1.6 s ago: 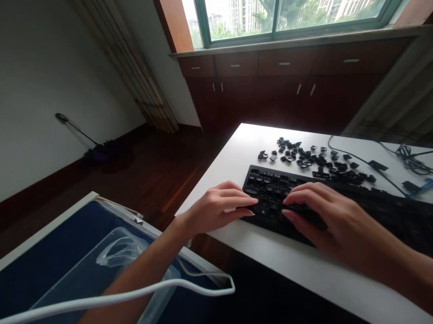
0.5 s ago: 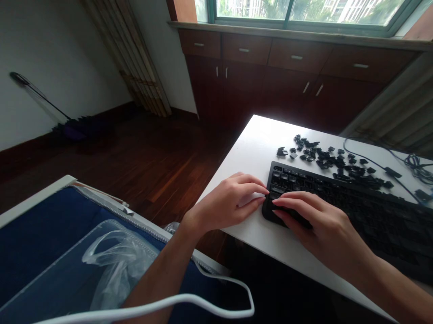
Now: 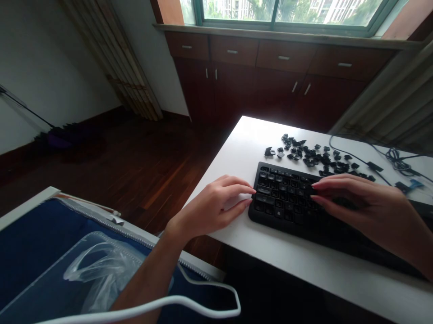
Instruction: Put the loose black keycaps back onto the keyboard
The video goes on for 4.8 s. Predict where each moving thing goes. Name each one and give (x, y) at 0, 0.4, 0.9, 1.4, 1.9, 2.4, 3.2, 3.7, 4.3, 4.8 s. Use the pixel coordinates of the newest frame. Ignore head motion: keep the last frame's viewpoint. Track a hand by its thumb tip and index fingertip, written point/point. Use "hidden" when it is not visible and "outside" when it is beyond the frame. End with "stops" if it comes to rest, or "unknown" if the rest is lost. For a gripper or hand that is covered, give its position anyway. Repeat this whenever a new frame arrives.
small black keycap: hidden hidden hidden hidden (273, 150) (273, 150) (276, 149) (312, 164) (342, 205) (340, 208)
left hand: (250, 205)/(260, 196) (282, 195)/(290, 183) (369, 175)/(375, 176) (270, 141)/(268, 138) (269, 143)/(268, 138) (269, 144)/(268, 137) (269, 143)/(269, 138) (272, 134)/(268, 131) (311, 212)/(317, 191) (305, 227)/(311, 206)
right hand: (319, 202)/(316, 189) (357, 208)/(353, 193) (381, 209)/(381, 193) (383, 199)/(382, 191) (370, 195)/(366, 184) (287, 153)/(281, 151) (280, 153)/(276, 150) (320, 170)/(313, 162) (351, 211)/(348, 203) (348, 217)/(344, 205)

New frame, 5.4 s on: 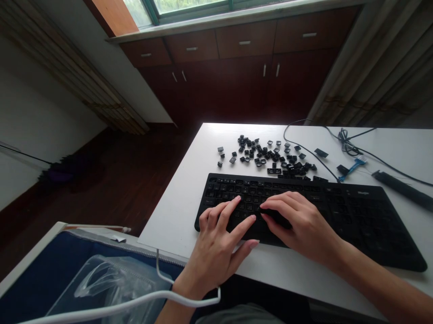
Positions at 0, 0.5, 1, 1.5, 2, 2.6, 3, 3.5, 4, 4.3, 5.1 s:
black-handled wire keycap puller: (404, 189) (404, 189) (404, 189) (404, 189) (404, 189) (404, 189) (404, 189) (404, 189) (411, 186) outside (270, 220)
small black keycap: (262, 211) (259, 213) (257, 217) (257, 216) (252, 221) (249, 221) hidden hidden hidden hidden hidden
left hand: (250, 241)/(256, 218) (244, 236)/(248, 215) (240, 230)/(245, 210) (239, 222)/(244, 208) (239, 230)/(252, 217) (238, 233)/(252, 224) (237, 230)/(251, 222) (232, 222)/(243, 207) (220, 214)/(228, 199) (218, 217)/(226, 203) (218, 222)/(229, 212)
right hand: (269, 217)/(263, 209) (267, 219)/(260, 211) (265, 224)/(259, 217) (264, 223)/(257, 214) (259, 231)/(254, 217) (258, 233)/(253, 227) (257, 233)/(251, 229) (385, 170)/(385, 166) (400, 187)/(399, 180) outside (264, 228)/(264, 230)

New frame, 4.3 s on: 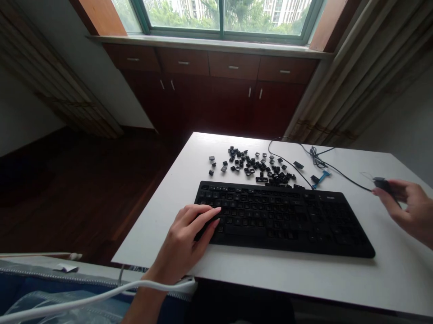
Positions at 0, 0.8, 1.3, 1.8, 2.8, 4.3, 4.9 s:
black-handled wire keycap puller: (388, 188) (251, 226) (251, 217) (261, 206) (249, 213) (241, 211) (235, 212)
left hand: (212, 224)/(222, 209) (213, 230)/(224, 218) (221, 240)/(230, 226) (224, 244)/(233, 231) (227, 244)/(237, 228) (226, 237)/(237, 220) (220, 232)/(237, 216)
right hand: (377, 196)/(386, 182) (258, 230)/(258, 233) (254, 219)/(267, 228) (270, 214)/(266, 206) (253, 220)/(249, 214) (248, 215)/(241, 213) (243, 215)/(238, 213)

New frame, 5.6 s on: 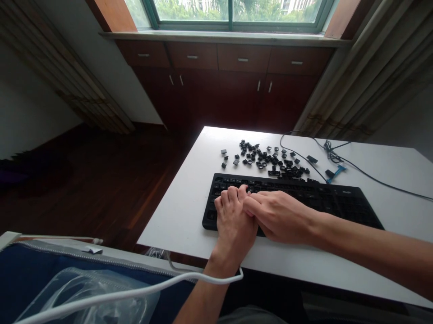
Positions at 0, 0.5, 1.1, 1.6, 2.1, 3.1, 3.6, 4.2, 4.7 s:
black-handled wire keycap puller: hidden hidden (352, 180) (364, 187) (371, 182) stops
left hand: (251, 201)/(247, 188) (248, 199)/(245, 187) (255, 216)/(257, 208) (266, 219)/(266, 207) (244, 210)/(252, 183) (239, 224)/(238, 203) (245, 219)/(241, 199) (248, 222)/(245, 202) (247, 222)/(244, 204)
right hand: (259, 216)/(252, 217) (260, 210)/(252, 212) (331, 189)/(330, 173) (344, 189)/(346, 176) (281, 220)/(274, 210) (276, 197)/(274, 190) (285, 203)/(280, 197) (292, 206)/(288, 198) (289, 205)/(282, 197)

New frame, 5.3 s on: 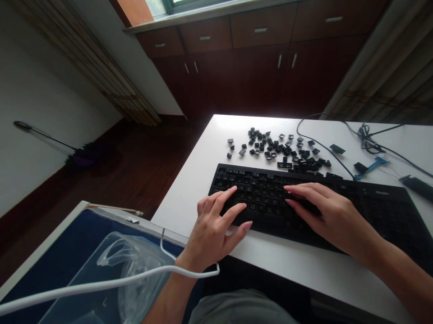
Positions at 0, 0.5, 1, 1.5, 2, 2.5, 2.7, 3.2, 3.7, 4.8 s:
left hand: (243, 222)/(246, 206) (243, 222)/(245, 205) (244, 221)/(245, 203) (241, 216)/(235, 194) (237, 214)/(232, 200) (237, 213)/(233, 202) (237, 214)/(234, 202) (236, 214)/(234, 202) (236, 213)/(236, 203) (241, 215)/(242, 198)

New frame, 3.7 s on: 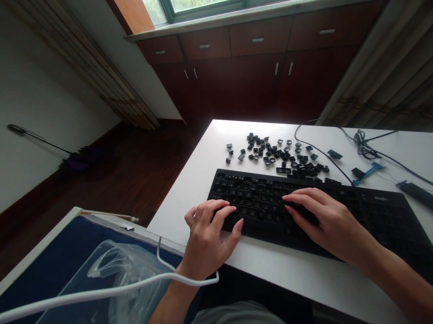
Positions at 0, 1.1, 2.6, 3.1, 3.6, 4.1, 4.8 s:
left hand: (236, 221)/(235, 210) (241, 223)/(242, 205) (242, 224)/(242, 204) (242, 224)/(241, 204) (242, 224)/(243, 205) (241, 148)/(241, 140) (242, 156)/(244, 150)

